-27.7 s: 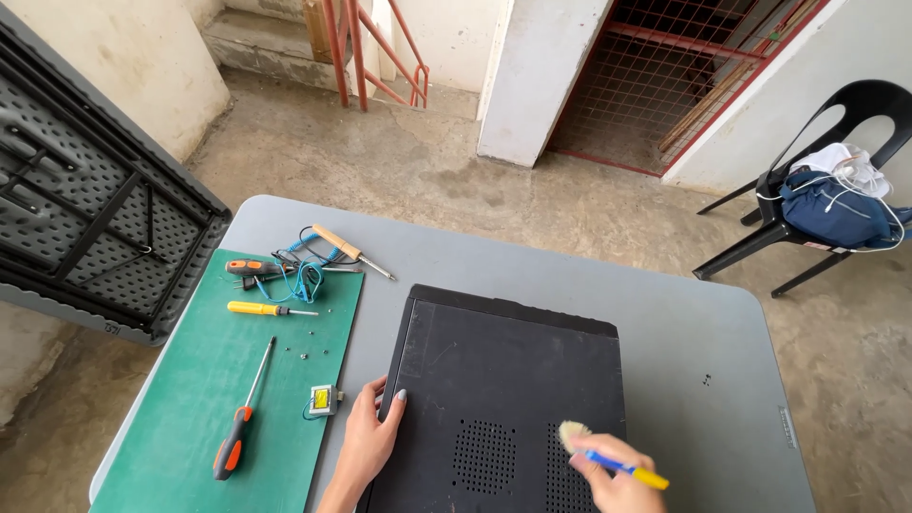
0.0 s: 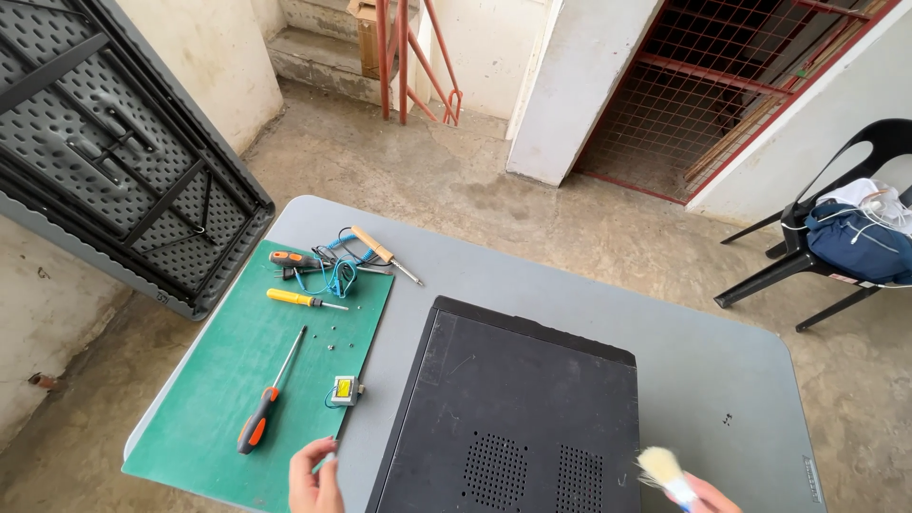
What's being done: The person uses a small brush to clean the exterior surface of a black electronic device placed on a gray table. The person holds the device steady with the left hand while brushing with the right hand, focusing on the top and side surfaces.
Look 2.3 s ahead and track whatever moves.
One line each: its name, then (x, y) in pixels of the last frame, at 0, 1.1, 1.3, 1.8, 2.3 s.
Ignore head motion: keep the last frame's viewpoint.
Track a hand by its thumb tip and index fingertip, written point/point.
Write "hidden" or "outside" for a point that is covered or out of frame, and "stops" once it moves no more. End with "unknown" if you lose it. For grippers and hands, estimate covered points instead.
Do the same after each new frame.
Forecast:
small brush with blue and yellow handle: (684, 493) (498, 421) (441, 430) (439, 403) (483, 343)
left hand: (329, 463)/(329, 449) (360, 450)/(377, 431) (359, 450)/(377, 429) (357, 457)/(382, 437) (357, 459)/(385, 437)
right hand: (664, 485)/(658, 465) (489, 411)/(478, 408) (429, 419)/(417, 425) (431, 392)/(423, 392) (483, 349)/(476, 337)

